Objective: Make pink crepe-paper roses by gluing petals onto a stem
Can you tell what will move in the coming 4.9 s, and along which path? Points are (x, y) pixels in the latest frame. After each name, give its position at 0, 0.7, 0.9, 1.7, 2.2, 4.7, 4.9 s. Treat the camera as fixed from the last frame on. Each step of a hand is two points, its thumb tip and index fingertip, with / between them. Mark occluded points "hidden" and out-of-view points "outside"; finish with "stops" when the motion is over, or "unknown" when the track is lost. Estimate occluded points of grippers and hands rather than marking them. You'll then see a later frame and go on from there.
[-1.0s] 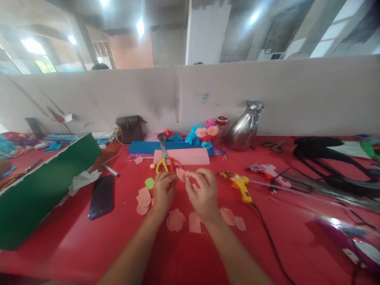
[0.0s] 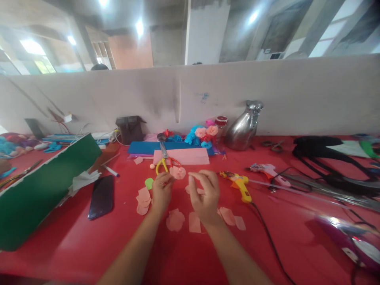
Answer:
pink crepe-paper rose on stem: (178, 172) (170, 164) (171, 165) (174, 169) stops
yellow hot glue gun: (240, 183) (240, 183) (240, 183) (230, 173) (197, 174) (193, 179) (193, 180)
left hand: (175, 177)/(178, 182) (172, 172)/(174, 173) (174, 172)/(176, 173) (176, 174)/(176, 177) (177, 176)/(177, 179) (177, 175)/(176, 183) (177, 175)/(177, 183)
right hand: (192, 179)/(189, 174) (204, 170)/(202, 172) (216, 175)/(216, 177) (230, 179)/(229, 178) (199, 178)/(196, 180) (194, 185)/(191, 184) (194, 185)/(191, 185)

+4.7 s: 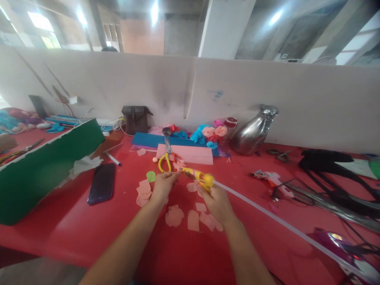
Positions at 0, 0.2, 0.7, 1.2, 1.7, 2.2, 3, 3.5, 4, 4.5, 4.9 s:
pink crepe-paper rose on stem: (179, 165) (179, 166) (179, 165) (173, 161) (180, 166) (181, 165) (186, 168) (190, 169) (186, 164) (191, 166) (195, 169)
yellow hot glue gun: (202, 179) (202, 179) (205, 178) (242, 183) (244, 186) stops
pink crepe-paper petal: (192, 187) (192, 187) (192, 187) (192, 187) (192, 187) (192, 187) (191, 181) (192, 182) (183, 179) (188, 175) (192, 175)
left hand: (182, 171)/(180, 179) (182, 171)/(180, 179) (181, 171)/(180, 179) (173, 168)/(172, 170) (179, 172)/(179, 173) (180, 173)/(180, 175) (185, 176)/(186, 176) (189, 178)/(190, 180) (185, 174)/(186, 173) (189, 177)/(191, 178) (192, 180)/(195, 181)
right hand: (199, 184)/(195, 183) (198, 184)/(195, 183) (201, 183)/(199, 185) (241, 183)/(247, 186) (204, 188)/(206, 191) (207, 189)/(205, 184) (194, 182)/(198, 180) (197, 183)/(197, 185) (184, 179)/(186, 180) (191, 179)/(192, 179) (194, 177)/(196, 178)

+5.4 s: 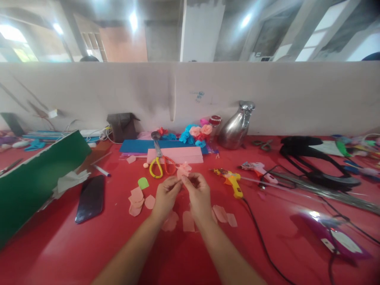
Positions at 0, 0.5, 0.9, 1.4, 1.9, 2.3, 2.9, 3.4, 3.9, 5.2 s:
pink crepe-paper rose on stem: (185, 169) (175, 167) (179, 166) (171, 169) (170, 170) (171, 169) (171, 170) (171, 172) (172, 172) (176, 172)
left hand: (183, 182)/(188, 179) (177, 179)/(179, 176) (171, 176)/(168, 175) (173, 177)/(175, 179) (172, 176)/(174, 175) (169, 175)/(165, 169) (171, 177)/(173, 176) (170, 178)/(171, 176) (172, 179)/(172, 176) (173, 180)/(172, 176)
right hand: (185, 176)/(188, 177) (180, 179)/(181, 178) (180, 180)/(179, 179) (179, 184)/(176, 180) (178, 184)/(175, 181) (178, 184)/(176, 180) (176, 185)/(174, 182) stops

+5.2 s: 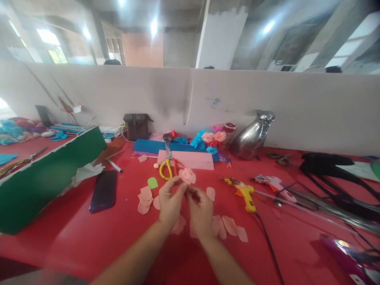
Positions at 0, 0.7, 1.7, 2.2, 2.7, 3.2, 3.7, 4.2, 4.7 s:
pink crepe-paper rose on stem: (188, 177) (189, 176) (193, 189) (194, 195) (195, 197) (191, 189) (194, 191) (193, 189) (191, 178)
left hand: (185, 184)/(184, 180) (188, 184)/(186, 183) (194, 193)/(195, 191) (194, 197)/(194, 198) (194, 198)/(191, 203) (190, 190)/(193, 194) (191, 191)/(194, 194) (191, 189)/(195, 192) (190, 185)/(191, 185)
right hand: (187, 189)/(185, 187) (188, 189)/(185, 187) (208, 182)/(199, 182) (205, 185)/(201, 192) (210, 181)/(200, 184) (214, 179)/(201, 182) (214, 179)/(197, 185) (213, 179)/(199, 185) (201, 183)/(197, 185)

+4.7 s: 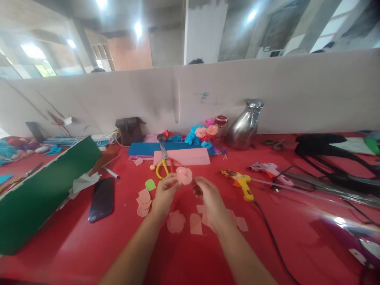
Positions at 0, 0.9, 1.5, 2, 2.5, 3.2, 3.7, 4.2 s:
pink crepe-paper rose on stem: (184, 175) (178, 170) (174, 168) (176, 169) (177, 169) (174, 167) (176, 168) (177, 169)
yellow hot glue gun: (242, 182) (242, 182) (242, 182) (242, 181) (237, 172) (205, 180) (201, 182) (201, 182)
left hand: (184, 182)/(185, 182) (181, 178)/(180, 177) (176, 175)/(176, 177) (176, 177)/(175, 177) (176, 176)/(174, 177) (173, 176)/(173, 177) (176, 177)/(176, 179) (176, 178)/(176, 179)
right hand: (195, 179)/(192, 182) (183, 186)/(182, 186) (220, 177)/(219, 177) (239, 182)/(243, 189) (233, 172)/(235, 176) (199, 186)/(196, 184) stops

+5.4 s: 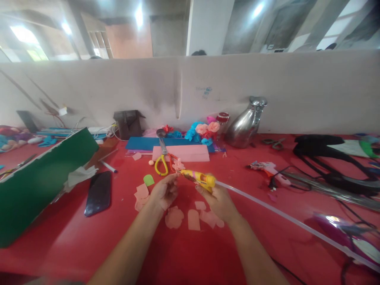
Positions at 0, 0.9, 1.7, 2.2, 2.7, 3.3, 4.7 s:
pink crepe-paper rose on stem: (178, 165) (180, 164) (184, 165) (182, 165) (184, 167) (185, 168) (183, 174)
yellow hot glue gun: (203, 180) (227, 178) (233, 180) stops
left hand: (177, 174)/(177, 175) (178, 174)/(176, 177) (181, 174)/(181, 177) (181, 174)/(180, 177) (184, 177)/(183, 177) (182, 177)/(180, 179) (181, 182)/(183, 172)
right hand: (198, 186)/(194, 181) (221, 173)/(221, 173) (185, 173)/(184, 172) (185, 173)/(183, 172) (182, 175)/(184, 174) (185, 174)/(183, 174) (183, 179)/(180, 172)

